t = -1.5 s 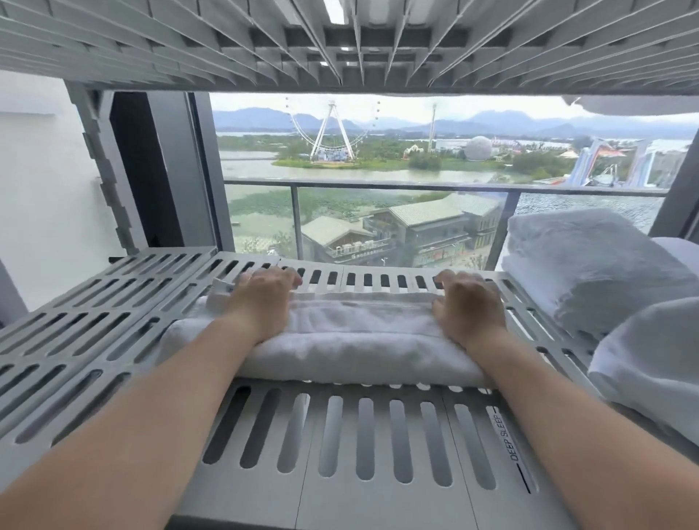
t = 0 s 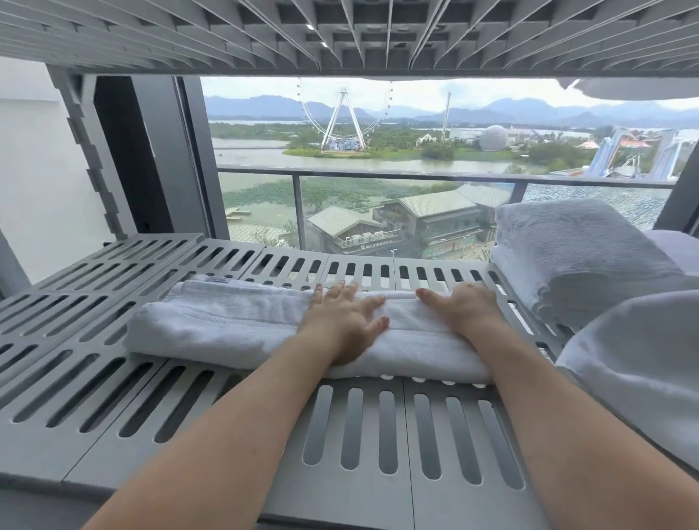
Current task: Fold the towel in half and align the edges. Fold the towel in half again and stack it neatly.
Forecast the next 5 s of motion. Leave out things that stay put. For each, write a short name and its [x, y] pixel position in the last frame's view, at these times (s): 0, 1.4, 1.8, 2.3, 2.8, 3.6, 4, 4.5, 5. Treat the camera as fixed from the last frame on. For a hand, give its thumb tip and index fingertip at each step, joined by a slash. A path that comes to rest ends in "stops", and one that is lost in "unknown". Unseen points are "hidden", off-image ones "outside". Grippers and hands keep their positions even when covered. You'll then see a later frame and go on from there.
white towel: [311, 330] [307, 329] [310, 326] [251, 323] [213, 323] [246, 308] [262, 314] [310, 338] [367, 314]
left hand: [386, 315]/[379, 288] [358, 323]/[348, 305] [317, 314]/[306, 289] [181, 280]/[189, 284] [149, 258]/[190, 276] [222, 276]/[235, 274] [225, 300]/[231, 294] [281, 352]/[282, 316] [348, 311]/[345, 300]
right hand: [420, 288]/[455, 299] [425, 295]/[430, 309] [408, 252]/[405, 262] [246, 238]/[258, 249] [203, 273]/[214, 284] [181, 352]/[180, 326] [277, 353]/[266, 334] [355, 334]/[349, 350] [407, 326]/[401, 301]

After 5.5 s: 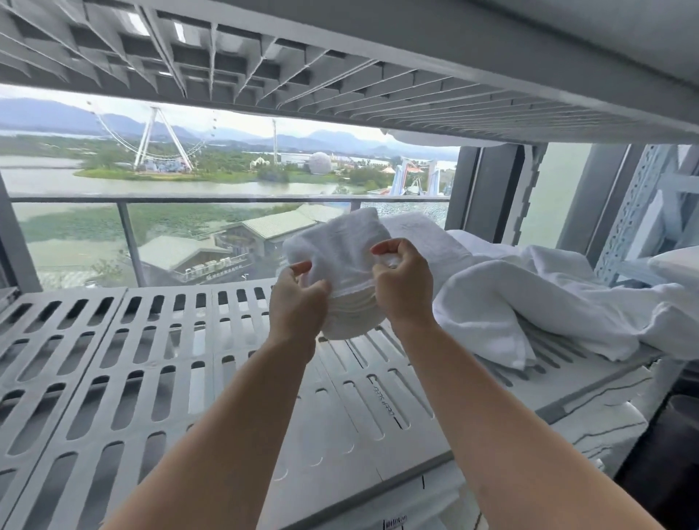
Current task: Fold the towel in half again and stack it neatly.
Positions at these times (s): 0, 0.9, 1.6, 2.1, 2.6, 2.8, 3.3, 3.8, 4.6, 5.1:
white towel: [344, 268] [416, 208] [406, 222] [389, 223] [392, 224] [399, 219] [404, 218] stops
white towel: [497, 306] [497, 306] [497, 306] [497, 306] [497, 306] [497, 306] [497, 306] [488, 329] [315, 349] [295, 338]
left hand: [326, 284]/[312, 264] [428, 215]/[417, 194] [412, 209]/[400, 202] [401, 219]/[394, 213] [404, 207]/[413, 204] [404, 206]/[415, 198] [390, 225]/[400, 220] [424, 282]/[432, 284] [244, 329]/[238, 328] [272, 360]/[251, 330]
right hand: [381, 270]/[372, 251] [464, 217]/[460, 196] [450, 205]/[440, 196] [424, 222]/[414, 212] [427, 221]/[416, 213] [437, 215]/[425, 202] [447, 212]/[447, 211] [469, 285]/[466, 285] [342, 362]/[337, 330] [307, 317]/[317, 306]

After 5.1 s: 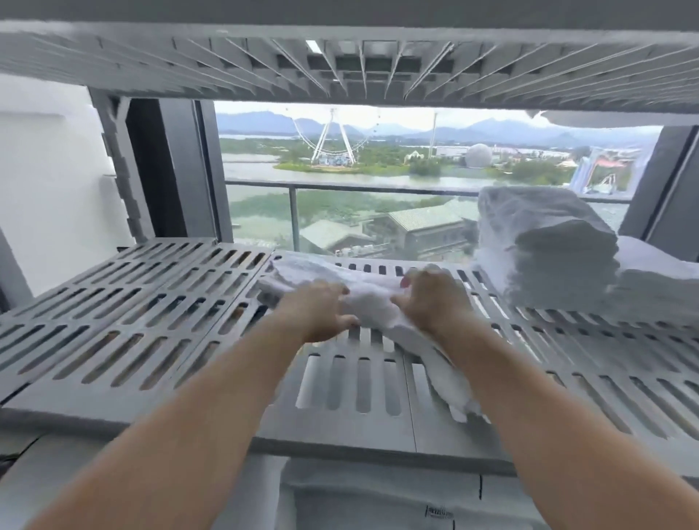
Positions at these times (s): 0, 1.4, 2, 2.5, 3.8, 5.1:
white towel: [374, 306] [368, 337] [358, 345] [370, 336] [391, 325] [327, 336]
left hand: [354, 322]/[345, 294] [337, 273]/[349, 290] [325, 273]/[335, 257] [332, 326]/[375, 319] [407, 348]/[402, 335] [359, 359]/[361, 332]
right hand: [393, 293]/[408, 287] [359, 261]/[359, 279] [373, 312]/[380, 293] [356, 389]/[371, 368] [516, 329]/[512, 295] [432, 331]/[407, 326]

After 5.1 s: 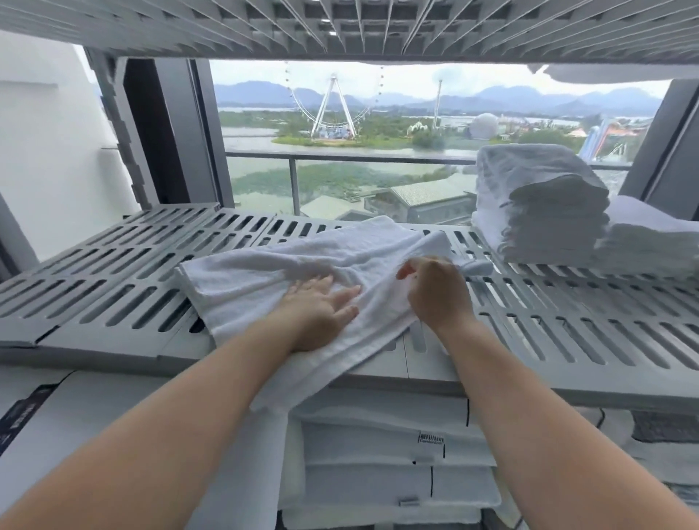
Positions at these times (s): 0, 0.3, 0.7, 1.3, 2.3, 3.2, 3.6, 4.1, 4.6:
white towel: [328, 284] [330, 281] [337, 291] [341, 301] [376, 323] [395, 345] [407, 342] [392, 331] [365, 328]
left hand: [358, 304]/[360, 283] [355, 290]/[342, 295] [390, 325]/[382, 293] [359, 342]/[341, 335] [521, 327]/[513, 332] [566, 382]/[554, 382] [591, 389]/[575, 387] [334, 308]/[328, 305] [321, 293]/[318, 285]
right hand: [426, 279]/[403, 276] [427, 300]/[408, 289] [441, 304]/[433, 304] [462, 346]/[447, 342] [568, 345]/[594, 371] [592, 364]/[616, 392] [586, 330]/[593, 355] [425, 321]/[413, 319] [381, 281]/[381, 288]

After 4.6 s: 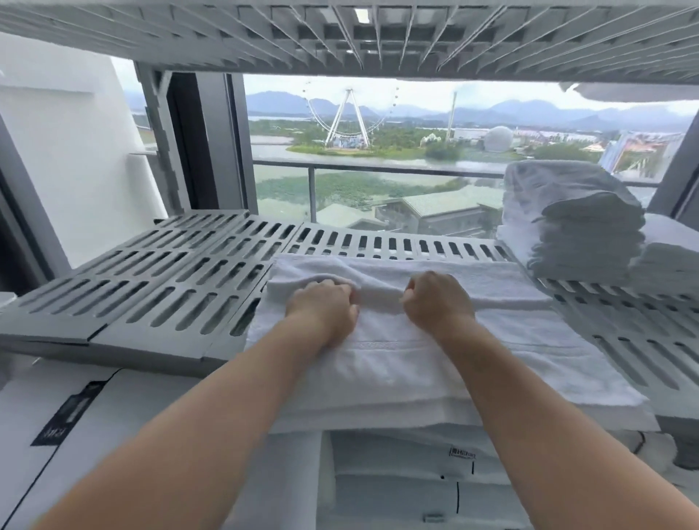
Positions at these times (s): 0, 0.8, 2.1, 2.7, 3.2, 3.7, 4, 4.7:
white towel: [399, 339] [402, 317] [396, 324] [393, 305] [389, 295] [388, 321] [386, 332] [390, 329]
left hand: [355, 302]/[351, 294] [377, 252]/[365, 236] [379, 259]/[359, 246] [344, 229]/[360, 218] [341, 212]/[342, 218] [345, 231]/[317, 231] [322, 256]/[310, 249] [299, 274]/[303, 278]
right hand: [416, 292]/[414, 299] [434, 257]/[435, 238] [424, 257]/[433, 262] [448, 243]/[445, 240] [446, 226]/[444, 225] [468, 244]/[464, 246] [479, 282]/[471, 286] [501, 291]/[482, 297]

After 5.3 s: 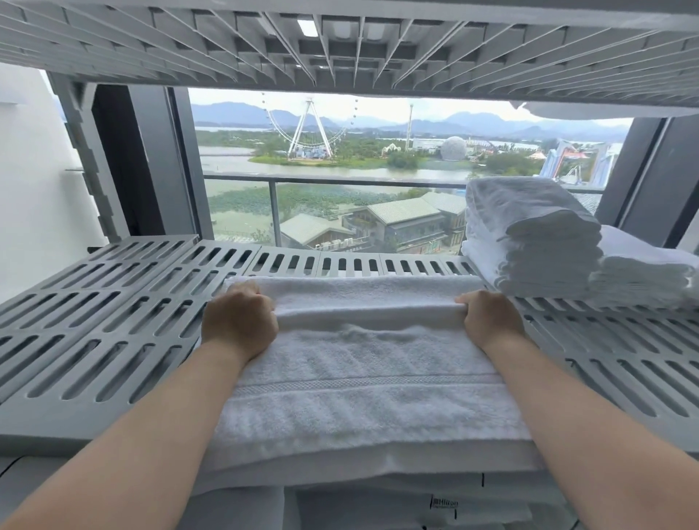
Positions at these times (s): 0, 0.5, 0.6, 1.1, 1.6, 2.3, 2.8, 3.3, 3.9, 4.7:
white towel: [366, 366] [360, 360] [361, 361] [365, 369] [358, 369] [382, 382] [388, 372] [381, 337] [357, 309] [351, 314]
left hand: [256, 306]/[259, 323] [344, 301]/[338, 285] [332, 299]/[316, 281] [295, 291]/[266, 283] [373, 329]/[374, 327] [367, 485]/[367, 417] [251, 461]/[271, 451] [262, 322]/[277, 314] [292, 276]/[295, 280] [377, 274]/[381, 276]
right hand: [479, 311]/[458, 312] [375, 294]/[373, 280] [375, 300]/[379, 282] [426, 291]/[432, 283] [395, 333]/[406, 319] [442, 444]/[446, 416] [531, 436]/[502, 434] [500, 321]/[483, 315] [439, 278]/[429, 280] [413, 269]/[415, 273]

